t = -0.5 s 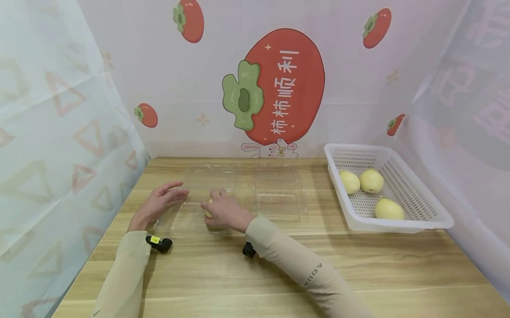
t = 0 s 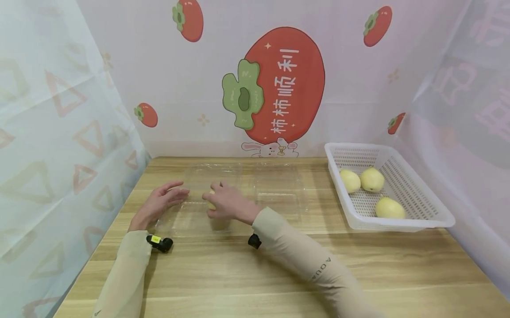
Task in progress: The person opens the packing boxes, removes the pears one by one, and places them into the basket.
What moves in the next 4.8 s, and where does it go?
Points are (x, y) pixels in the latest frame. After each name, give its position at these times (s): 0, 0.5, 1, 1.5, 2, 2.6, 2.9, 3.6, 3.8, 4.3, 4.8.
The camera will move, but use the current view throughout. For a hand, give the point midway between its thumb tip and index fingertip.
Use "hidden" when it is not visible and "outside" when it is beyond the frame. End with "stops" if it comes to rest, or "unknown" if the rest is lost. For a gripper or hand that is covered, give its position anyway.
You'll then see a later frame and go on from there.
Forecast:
pale yellow pear: (217, 201) (233, 188) (255, 175) (287, 165) (323, 164) (354, 167) (361, 174) (364, 187) (364, 190) (363, 194) (363, 197)
right hand: (202, 206) (219, 192) (241, 178) (274, 170) (311, 167) (341, 169) (347, 175) (350, 189) (349, 192) (348, 195) (345, 195)

